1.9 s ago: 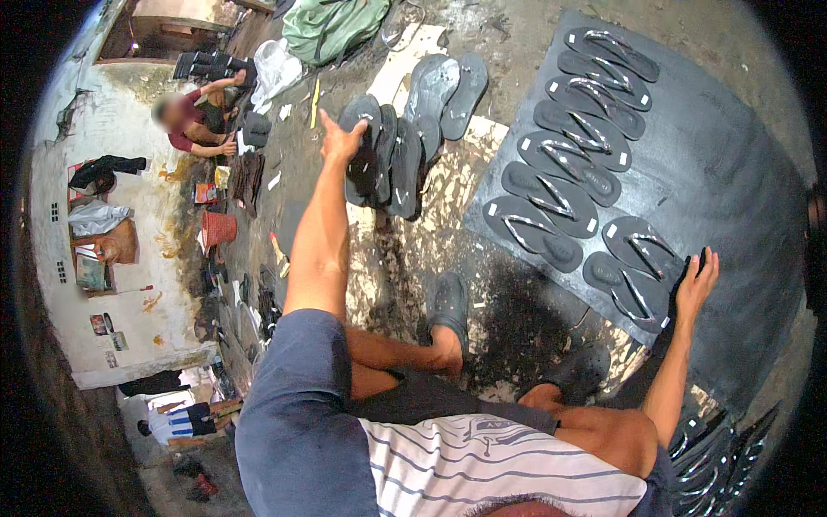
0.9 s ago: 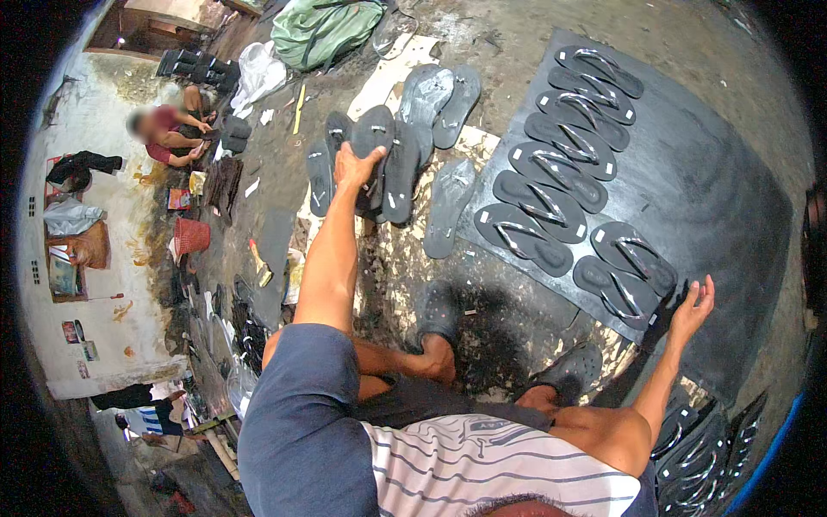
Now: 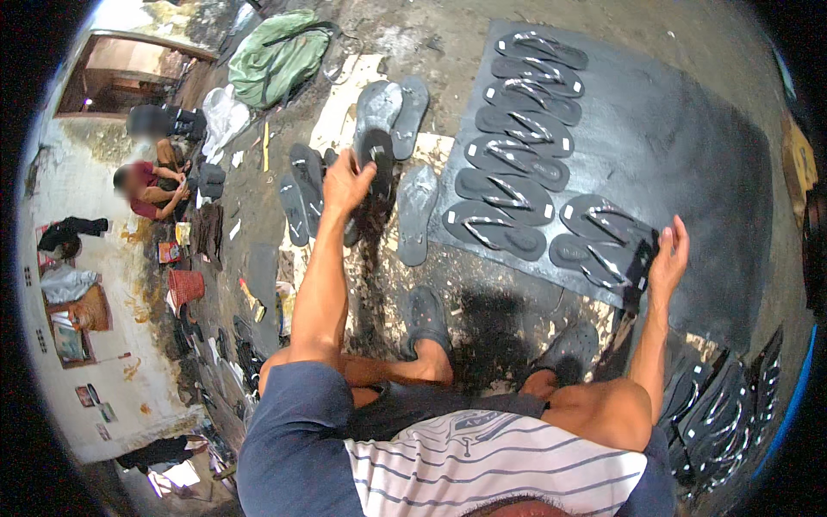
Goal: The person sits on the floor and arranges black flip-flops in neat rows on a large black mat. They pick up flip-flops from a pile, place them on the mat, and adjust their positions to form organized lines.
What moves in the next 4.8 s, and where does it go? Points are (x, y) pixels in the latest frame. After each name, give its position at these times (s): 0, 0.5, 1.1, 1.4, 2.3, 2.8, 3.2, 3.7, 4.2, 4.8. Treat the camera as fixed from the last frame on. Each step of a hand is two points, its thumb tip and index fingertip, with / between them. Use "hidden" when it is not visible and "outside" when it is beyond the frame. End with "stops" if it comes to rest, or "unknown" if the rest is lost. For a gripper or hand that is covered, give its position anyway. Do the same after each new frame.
black flip-flop: (375, 181) (563, 220) (618, 200) (627, 185) (618, 192) stops
black flip-flop: (415, 213) (415, 213) (415, 213) (415, 213) (431, 217) (532, 218) (558, 219) (592, 162) (600, 140) (630, 157)
left hand: (379, 165)/(361, 163) (566, 192)/(564, 183) (579, 176)/(587, 190) (580, 163)/(571, 162) (437, 198)/(432, 186) (536, 187)/(542, 176) (577, 173)/(573, 156) (574, 187)/(580, 191) (598, 168)/(606, 177) (582, 139)/(573, 134)
right hand: (668, 230)/(675, 218) (581, 203)/(585, 185) (679, 194)/(683, 166) (664, 201)/(669, 191) (674, 219)/(678, 214) (577, 203)/(572, 190) (601, 188)/(600, 179) (652, 168)/(635, 157) (633, 185)/(636, 165) (668, 168)/(675, 157)

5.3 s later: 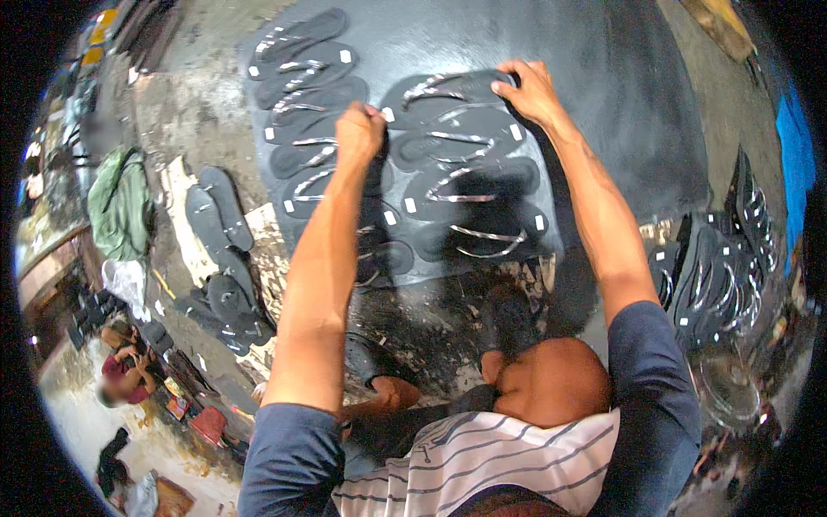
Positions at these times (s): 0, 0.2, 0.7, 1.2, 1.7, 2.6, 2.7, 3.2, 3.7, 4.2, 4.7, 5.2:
black flip-flop: (228, 270) (228, 270) (228, 270) (228, 270) (228, 289) (117, 207) (111, 171) (375, 63) (437, 54) (426, 53) stops
black flip-flop: (207, 220) (207, 220) (207, 220) (207, 220) (207, 220) (207, 220) (207, 220) (207, 220) (207, 220) (207, 220) (208, 213) (360, 191)
black flip-flop: (229, 208) (229, 208) (229, 208) (229, 208) (229, 208) (229, 208) (229, 208) (229, 208) (229, 208) (212, 181) (195, 149) (246, 139)
black flip-flop: hidden hidden (238, 303) (297, 302) (300, 310) stops
left hand: (381, 117)/(371, 116) (350, 126)/(339, 108) (222, 297)/(211, 291) (279, 301)/(274, 279) (221, 289)/(213, 272) (144, 238)/(164, 202) (129, 211)/(155, 171) (290, 82)/(335, 102) (376, 76)/(369, 80) (227, 141)/(210, 141) (207, 197)/(192, 187) (338, 135)/(343, 123)
right hand: (492, 87)/(501, 71) (520, 88)/(527, 75) (482, 39)/(480, 19) (240, 259)/(238, 246) (240, 260)/(241, 243) (121, 176)/(148, 152) (141, 179)/(158, 135) (455, 3)/outside (492, 56)/(495, 42) (547, 77)/(554, 65) (462, 66)/(461, 50) (366, 146)/(375, 103)

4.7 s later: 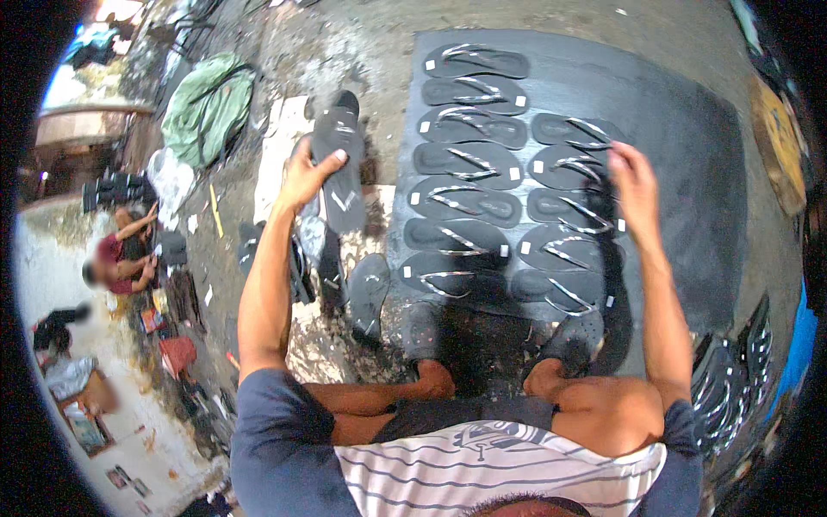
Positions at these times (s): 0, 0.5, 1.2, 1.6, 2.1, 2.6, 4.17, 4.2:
black flip-flop: (340, 171) (523, 222) (578, 98) (570, 107) (573, 100) stops
black flip-flop: (345, 106) (403, 125) (403, 125) (403, 125) (402, 135) (538, 183) (580, 77) (583, 72)
left hand: (345, 156)/(324, 138) (523, 170)/(516, 161) (532, 94)/(521, 96) (519, 100)/(508, 102) (384, 127)/(396, 108) (505, 126)/(516, 115) (524, 60)/(523, 63) (524, 59)/(521, 59)
right hand: (615, 161)/(614, 147) (544, 190)/(551, 159) (615, 102)/(621, 94) (607, 114)/(618, 104) (639, 132)/(641, 126) (551, 148)/(553, 134) (632, 98)/(637, 86) (627, 91)/(632, 80)

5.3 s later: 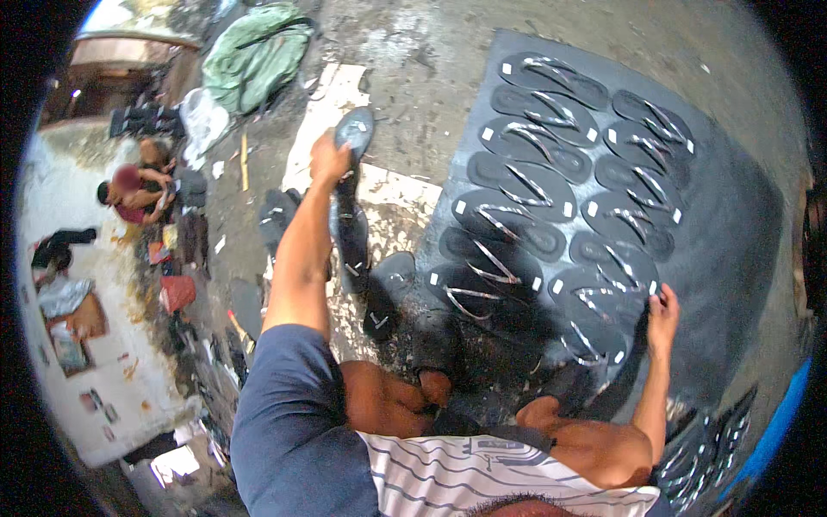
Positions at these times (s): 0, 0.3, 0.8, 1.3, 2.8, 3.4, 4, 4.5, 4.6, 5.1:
black flip-flop: (350, 145) (364, 122) (651, 289) (647, 302) (635, 341) stops
black flip-flop: hidden hidden hidden hidden hidden (338, 232) (624, 322) (687, 318) (694, 300) (697, 311)
left hand: (354, 143)/(335, 133) (367, 137)/(353, 121) (601, 302)/(619, 234) (648, 233)/(637, 217) (407, 239)/(376, 229) (339, 242)/(324, 238) (620, 324)/(615, 270) (647, 315)/(642, 292) (656, 311)/(651, 290) (666, 300)/(662, 303)
right hand: (660, 291)/(666, 280) (655, 289)/(658, 277) (692, 245)/(679, 227) (673, 349)/(696, 313) (689, 322)/(703, 315) (707, 318)/(721, 306) (653, 289)/(654, 266) (732, 302)/(724, 267) (725, 302)/(715, 268) (712, 318)/(722, 292)

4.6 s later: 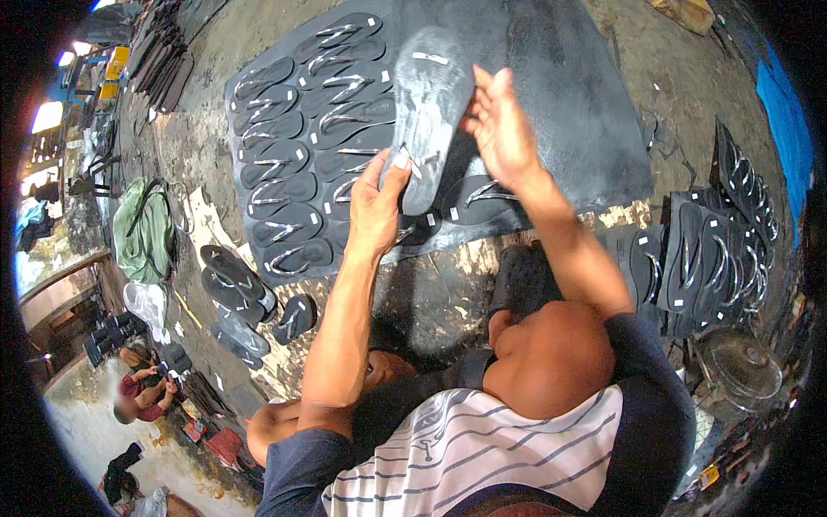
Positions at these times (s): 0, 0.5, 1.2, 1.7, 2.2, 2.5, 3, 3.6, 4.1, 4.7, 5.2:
black flip-flop: (429, 119) (458, 122) (490, 157) stops
black flip-flop: hidden hidden hidden (219, 269) (224, 261) (267, 279) (286, 272) (286, 272) (286, 272) (286, 272) (292, 224)
black flip-flop: hidden hidden hidden (212, 300) (212, 300) (212, 300) (203, 292) (201, 294) (404, 73) (481, 120) (467, 118)
left hand: (408, 163)/(410, 153) (422, 146)/(437, 150) (430, 170)/(420, 164) (303, 179)/(289, 172) (220, 265)/(213, 259) (267, 279)/(263, 265) (215, 269)/(204, 261) (191, 243)/(200, 229) (334, 102)/(340, 105) (423, 135)/(411, 131) (312, 227)/(284, 207)
right hand: (483, 83)/(457, 75) (514, 107)/(512, 80) (538, 153)/(536, 135) (582, 158)/(585, 147) (558, 122)/(558, 110) (399, 144)/(388, 132) (270, 237)/(263, 228) (191, 240)/(202, 221) (465, 40)/(462, 20) (520, 111)/(527, 97) (564, 105)/(568, 99)

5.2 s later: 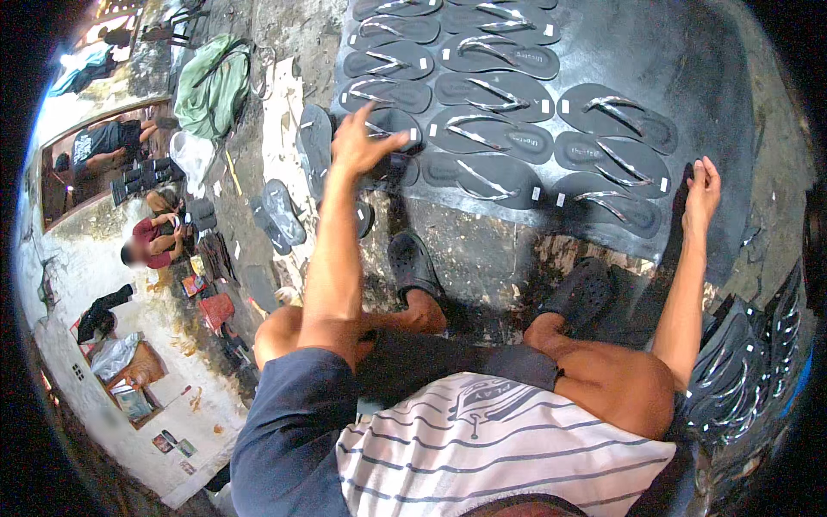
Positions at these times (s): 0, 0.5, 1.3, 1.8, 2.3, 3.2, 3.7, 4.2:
black flip-flop: (388, 132) (500, 154) (630, 64) (608, 75) (617, 78) stops
black flip-flop: (284, 212) (284, 212) (284, 212) (284, 212) (284, 212) (330, 142) (349, 83) (626, 36)
left hand: (412, 144)/(386, 111) (493, 97)/(487, 77) (562, 37)/(554, 38) (571, 71)/(550, 68) (290, 171)/(277, 160) (288, 189)/(293, 163) (278, 57)/(296, 46) (562, 22)/(553, 15)
right hand: (701, 159)/(704, 155) (538, 115)/(532, 94) (675, 96)/(687, 79) (660, 106)/(671, 95) (711, 165)/(715, 158) (268, 135)/(287, 121) (335, 147)/(294, 82) (678, 49)/(688, 40)

